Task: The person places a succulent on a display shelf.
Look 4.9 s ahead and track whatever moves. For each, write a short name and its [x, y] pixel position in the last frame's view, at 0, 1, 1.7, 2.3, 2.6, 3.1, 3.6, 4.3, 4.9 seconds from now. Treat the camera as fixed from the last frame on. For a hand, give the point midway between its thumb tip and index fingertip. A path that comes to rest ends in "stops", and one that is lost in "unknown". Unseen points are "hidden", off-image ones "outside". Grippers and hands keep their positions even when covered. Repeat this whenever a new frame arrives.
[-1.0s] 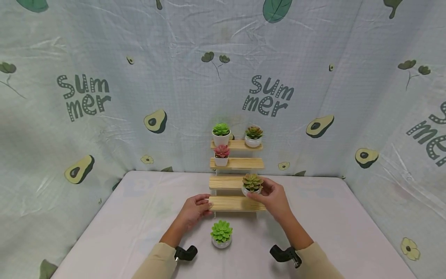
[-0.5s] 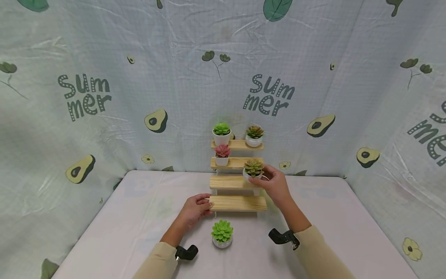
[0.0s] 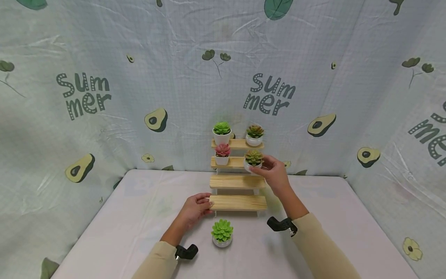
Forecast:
right hand: [250, 162] [253, 156] [253, 156] [257, 158] [259, 164] [259, 180] [255, 198] [244, 221] [229, 235]

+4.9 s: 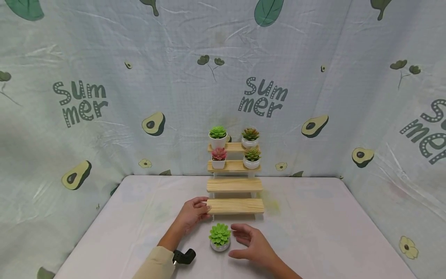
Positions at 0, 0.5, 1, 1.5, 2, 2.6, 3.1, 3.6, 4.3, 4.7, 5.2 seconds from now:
bright green succulent in round white pot: [220, 237] [220, 237] [220, 236] [219, 236] [220, 232] [224, 218] [227, 207] [225, 198] [224, 185] [223, 180] [219, 179]
right hand: [227, 237] [219, 239] [217, 237] [216, 237] [217, 233] [221, 219] [224, 209] [222, 199] [220, 187] [220, 182] [216, 180]

